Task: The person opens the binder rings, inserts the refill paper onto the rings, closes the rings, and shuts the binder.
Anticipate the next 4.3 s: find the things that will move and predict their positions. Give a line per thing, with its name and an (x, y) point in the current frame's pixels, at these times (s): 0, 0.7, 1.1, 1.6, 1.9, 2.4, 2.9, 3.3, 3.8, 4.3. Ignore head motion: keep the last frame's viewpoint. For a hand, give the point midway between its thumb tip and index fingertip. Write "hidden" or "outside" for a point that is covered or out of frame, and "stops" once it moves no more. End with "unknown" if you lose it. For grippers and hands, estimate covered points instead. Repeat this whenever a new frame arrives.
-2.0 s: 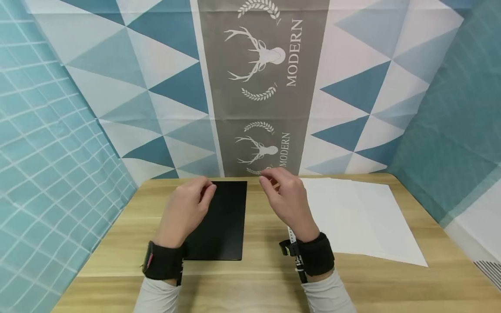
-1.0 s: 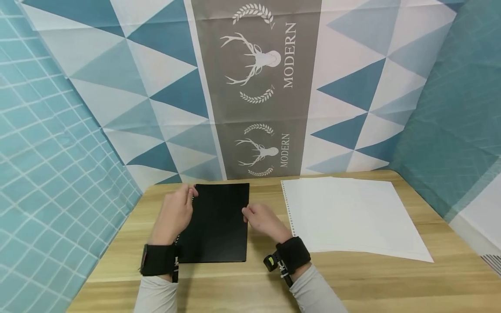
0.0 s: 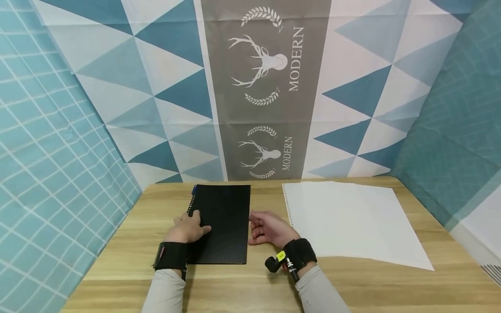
black ring binder: (219, 223) (230, 219) (239, 219) (240, 219) (240, 219) (240, 219) (231, 224) (221, 223) (212, 223) (208, 226)
left hand: (197, 222) (206, 225) (217, 228) (260, 217) (255, 217) (240, 213) (198, 201) (173, 197) (147, 213) (139, 219)
right hand: (243, 220) (258, 205) (263, 200) (259, 196) (254, 198) (248, 209) (240, 226) stops

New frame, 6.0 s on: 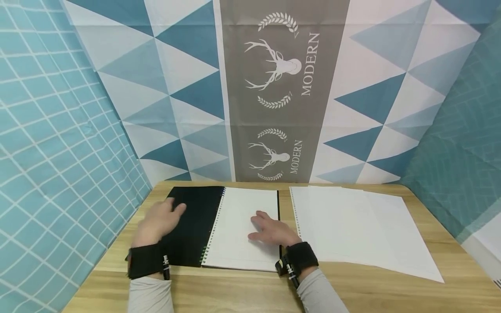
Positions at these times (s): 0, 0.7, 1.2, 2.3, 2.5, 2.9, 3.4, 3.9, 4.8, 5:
right hand: (245, 228) (246, 229) (247, 230) (248, 230) (248, 230) (247, 233) (209, 260) (207, 264) stops

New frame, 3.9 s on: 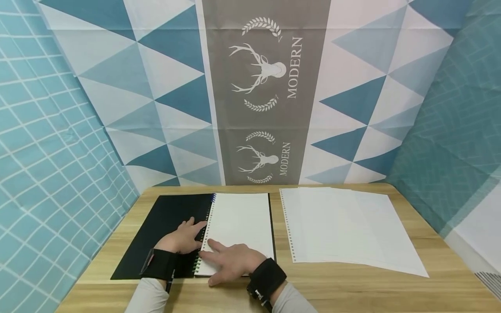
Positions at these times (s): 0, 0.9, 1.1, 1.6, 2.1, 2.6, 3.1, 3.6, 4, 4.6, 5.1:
left hand: (198, 236) (196, 244) (197, 244) (197, 243) (197, 242) (194, 247) (192, 252) (193, 255) stops
right hand: (196, 271) (194, 270) (194, 269) (194, 269) (194, 278) (196, 274) (197, 279) (199, 283) (199, 284) (194, 281) (195, 280)

